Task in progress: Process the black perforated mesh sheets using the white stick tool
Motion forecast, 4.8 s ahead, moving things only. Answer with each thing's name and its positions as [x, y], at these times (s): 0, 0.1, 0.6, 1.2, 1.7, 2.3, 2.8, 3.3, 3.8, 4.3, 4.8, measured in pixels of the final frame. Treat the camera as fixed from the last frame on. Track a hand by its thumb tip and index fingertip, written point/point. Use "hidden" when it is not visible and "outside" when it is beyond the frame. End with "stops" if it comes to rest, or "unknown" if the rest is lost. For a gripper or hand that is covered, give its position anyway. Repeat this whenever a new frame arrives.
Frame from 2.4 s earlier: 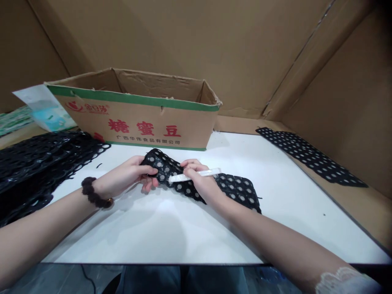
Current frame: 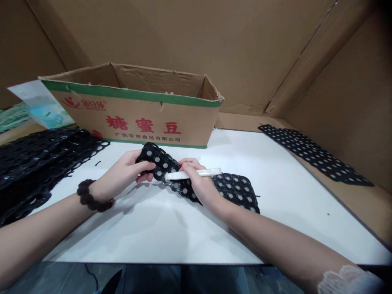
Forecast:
black perforated mesh sheet: [181, 181] [181, 181] [181, 180] [180, 181] [181, 175] [181, 184] [174, 190] [174, 192] [174, 191] [172, 195] [172, 191]
white stick tool: [193, 174] [192, 174] [193, 175] [191, 175] [201, 170] [202, 166] [195, 173] [200, 171] [198, 174] [190, 180] [199, 170]
left hand: [157, 166]/[149, 170] [157, 165]/[148, 171] [157, 164]/[151, 171] [159, 165]/[154, 171] [152, 160]/[150, 161] [158, 164]/[165, 153] [155, 168]/[160, 171] [155, 172]/[155, 175] [162, 167]/[156, 172] [164, 177]/[153, 185] [161, 166]/[149, 176]
right hand: [183, 162]/[180, 174] [181, 162]/[179, 176] [180, 169]/[178, 180] [176, 167]/[176, 180] [189, 159]/[188, 170] [191, 155]/[190, 168] [181, 162]/[177, 174] [188, 160]/[178, 171] [184, 161]/[179, 171] [175, 169]/[174, 177] [186, 161]/[178, 172]

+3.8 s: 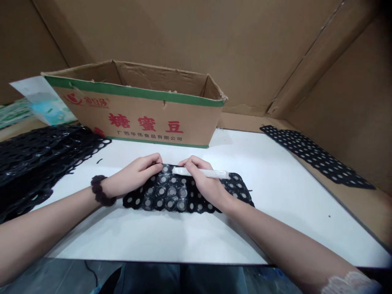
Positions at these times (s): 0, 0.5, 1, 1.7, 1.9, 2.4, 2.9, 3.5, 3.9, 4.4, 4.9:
white stick tool: [200, 173] [192, 179] [201, 169] [196, 174] [193, 178] [196, 172] [194, 174] [196, 172] [196, 177] stops
left hand: [164, 166]/[157, 171] [166, 176]/[155, 183] [162, 165]/[151, 174] [164, 168]/[153, 178] [165, 169]/[155, 178] [161, 161]/[151, 171] [162, 162]/[151, 172] [161, 159]/[151, 170] [165, 169]/[157, 179] [158, 162]/[150, 172] [157, 162]/[149, 173]
right hand: [186, 160]/[181, 170] [177, 168]/[176, 176] [188, 160]/[180, 171] [183, 161]/[181, 178] [180, 163]/[178, 177] [184, 162]/[182, 177] [183, 161]/[179, 178] [185, 160]/[181, 176] [183, 162]/[179, 176] [181, 162]/[176, 171] [181, 164]/[179, 175]

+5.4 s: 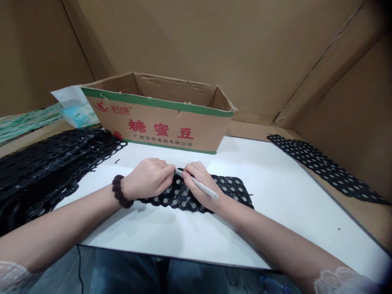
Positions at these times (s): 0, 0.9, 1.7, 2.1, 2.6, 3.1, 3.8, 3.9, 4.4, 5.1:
black perforated mesh sheet: [180, 193] [179, 190] [181, 188] [182, 184] [182, 183] [187, 182] [199, 172] [198, 173] [191, 175] [186, 174]
white stick tool: [197, 183] [200, 183] [201, 178] [195, 181] [198, 175] [198, 170] [213, 159] [217, 161] [214, 156] [203, 154]
left hand: [173, 173]/[166, 179] [170, 178]/[162, 180] [171, 174]/[169, 178] [175, 175]/[173, 177] [175, 171]/[174, 174] [183, 170]/[174, 175] [183, 161]/[180, 156] [181, 160]/[180, 155] [179, 165]/[180, 156] [176, 177]/[175, 175]
right hand: [184, 172]/[188, 180] [185, 173]/[187, 185] [189, 169]/[190, 185] [183, 170]/[184, 181] [188, 168]/[188, 183] [189, 165]/[191, 178] [206, 149]/[208, 159] [210, 146]/[210, 159] [198, 155]/[199, 158] [192, 149]/[193, 158]

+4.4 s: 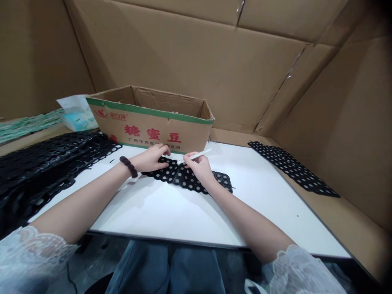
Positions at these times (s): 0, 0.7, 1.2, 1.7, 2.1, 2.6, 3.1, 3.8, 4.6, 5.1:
black perforated mesh sheet: [178, 174] [173, 173] [173, 172] [173, 172] [174, 171] [174, 175] [170, 174] [171, 171] [170, 172] [177, 175]
white stick tool: [197, 156] [188, 154] [187, 155] [187, 159] [187, 159] [189, 159] [186, 161] [186, 160] [182, 159] [196, 154]
left hand: [168, 165]/[169, 157] [165, 174]/[164, 174] [163, 172]/[164, 170] [163, 171]/[162, 169] [166, 171]/[161, 170] [161, 173]/[160, 170] [163, 173]/[157, 175] [164, 170]/[157, 173] [163, 167]/[156, 172] [166, 182]/[164, 169]
right hand: [183, 155]/[184, 158] [178, 150]/[180, 158] [179, 153]/[181, 159] [182, 159]/[186, 157] [178, 161]/[183, 160] [180, 158]/[185, 157] [179, 163]/[184, 160] [178, 163]/[183, 159] [171, 165]/[178, 163] [186, 154]/[191, 154]

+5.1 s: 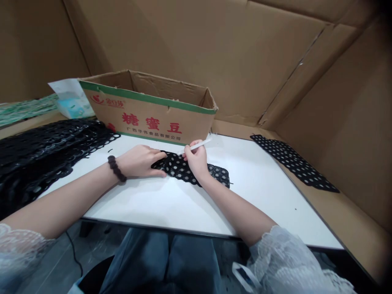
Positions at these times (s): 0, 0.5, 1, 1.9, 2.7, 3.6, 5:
white stick tool: [197, 146] [193, 151] [189, 153] [192, 155] [193, 155] [193, 154] [182, 165]
left hand: [166, 173]/[164, 160] [170, 155]/[172, 153] [168, 155]/[171, 151] [168, 153]/[167, 159] [171, 154]/[168, 159] [170, 151]/[167, 158] [171, 159]/[175, 152]
right hand: [187, 146]/[191, 146] [183, 150]/[189, 153] [182, 150]/[185, 157] [183, 150]/[184, 163] [182, 151]/[184, 163] [183, 149]/[183, 163] [170, 163]/[175, 161]

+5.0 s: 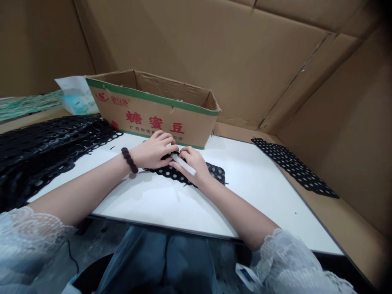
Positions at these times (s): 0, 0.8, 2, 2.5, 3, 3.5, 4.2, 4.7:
black perforated mesh sheet: [173, 171] [179, 167] [185, 166] [187, 166] [189, 168] stops
white stick tool: [183, 164] [173, 162] [166, 148] [168, 156] [178, 161] [180, 161] [174, 163] [166, 148]
left hand: [172, 158]/[177, 152] [175, 158]/[180, 154] [172, 148]/[173, 149] [174, 157]/[174, 157] [182, 168]/[179, 173] [181, 167]/[182, 172] [179, 161]/[179, 162] [170, 151]/[173, 151]
right hand: [171, 162]/[176, 160] [179, 157]/[184, 154] [183, 156]/[188, 156] [184, 156]/[189, 156] [185, 157]/[194, 160] [187, 159]/[192, 162] stops

